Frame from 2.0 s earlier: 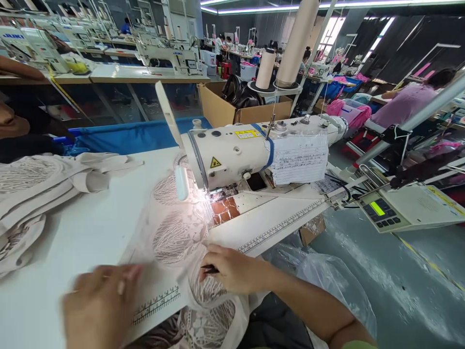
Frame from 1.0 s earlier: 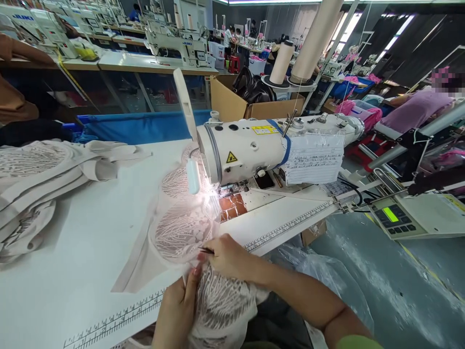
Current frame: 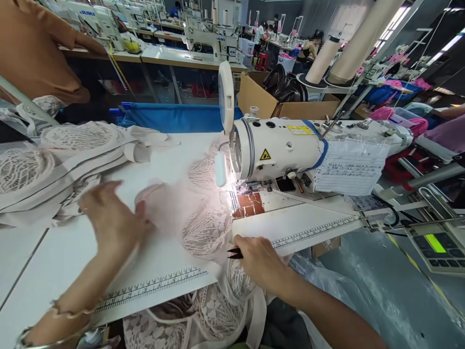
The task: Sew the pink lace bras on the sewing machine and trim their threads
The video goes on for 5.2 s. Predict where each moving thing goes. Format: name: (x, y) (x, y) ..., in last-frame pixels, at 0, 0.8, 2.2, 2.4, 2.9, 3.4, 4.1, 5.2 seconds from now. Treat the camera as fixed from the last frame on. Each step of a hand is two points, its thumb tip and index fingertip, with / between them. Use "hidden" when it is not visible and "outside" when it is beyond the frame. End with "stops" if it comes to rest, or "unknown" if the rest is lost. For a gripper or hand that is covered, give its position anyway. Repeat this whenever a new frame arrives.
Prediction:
pink lace bra: (217, 254) (250, 233) (252, 235) (253, 235) (249, 233) (242, 225) (241, 224) (244, 219)
black thread snips: (236, 253) (249, 203) (243, 211) (244, 209) (246, 211) (250, 208) (252, 215) (258, 206)
right hand: (242, 250)/(238, 254) (246, 202)/(248, 206) (251, 206)/(240, 196) (250, 204)/(245, 201) (251, 203)/(239, 198) (253, 206)/(246, 208) (258, 214)/(243, 199) (253, 209)/(252, 200)

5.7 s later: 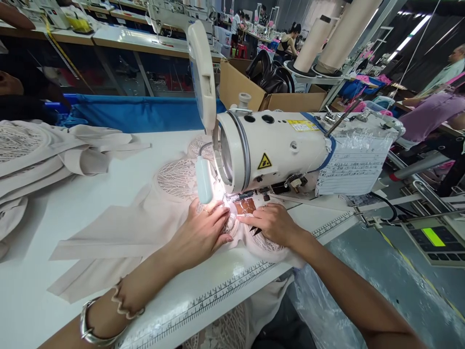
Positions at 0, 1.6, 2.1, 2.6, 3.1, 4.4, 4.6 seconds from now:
pink lace bra: (179, 176) (74, 162) (63, 166) hidden outside hidden hidden
pink lace bra: (238, 235) (236, 217) stops
black thread snips: (256, 230) (190, 246) (172, 191) (230, 240) (269, 327) (308, 305) (310, 306)
left hand: (230, 229)/(231, 218) outside/(49, 125) outside/(35, 120) unknown
right hand: (258, 215)/(239, 217) (185, 223)/(186, 260) (175, 178)/(171, 187) (210, 246)/(201, 268) (263, 324)/(250, 344) (309, 345)/(311, 323) (316, 347)/(313, 323)

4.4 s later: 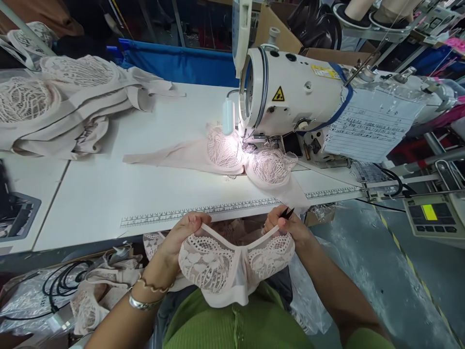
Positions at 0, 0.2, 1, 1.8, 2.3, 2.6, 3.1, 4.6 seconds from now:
pink lace bra: (236, 264) (239, 267) (266, 246) (244, 235) (244, 247) (243, 237) (242, 236) (271, 242)
black thread snips: (286, 214) (288, 215) (288, 247) (280, 228) (301, 240) (301, 230) (295, 223) (309, 221)
left hand: (201, 218)/(193, 236) (203, 220)/(193, 238) (261, 250)/(268, 238) (231, 227)/(229, 229) (222, 224)/(220, 225) (217, 222)/(218, 224) (219, 221)/(219, 222) (266, 234)/(258, 246)
right hand: (279, 223)/(286, 231) (284, 225)/(287, 232) (266, 243)/(269, 253) (282, 227)/(270, 229) (284, 248)/(285, 251) (282, 224)/(290, 233) (280, 218)/(280, 224) (291, 228)/(294, 230)

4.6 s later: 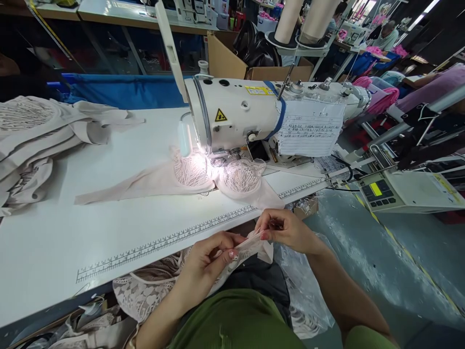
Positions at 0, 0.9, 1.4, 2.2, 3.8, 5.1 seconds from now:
pink lace bra: (243, 254) (250, 251) (248, 255) (237, 254) (212, 264) (206, 249)
black thread snips: (275, 224) (276, 232) (260, 234) (267, 247) (237, 244) (229, 178)
left hand: (237, 247)/(232, 261) (256, 239)/(253, 246) (255, 239)/(256, 244) (244, 226)/(245, 234) (180, 276)/(198, 268) (192, 178)/(209, 175)
right hand: (258, 236)/(265, 235) (256, 231)/(260, 233) (254, 233)/(251, 233) (255, 248)/(250, 239) (241, 243)/(235, 246) (234, 172)/(218, 172)

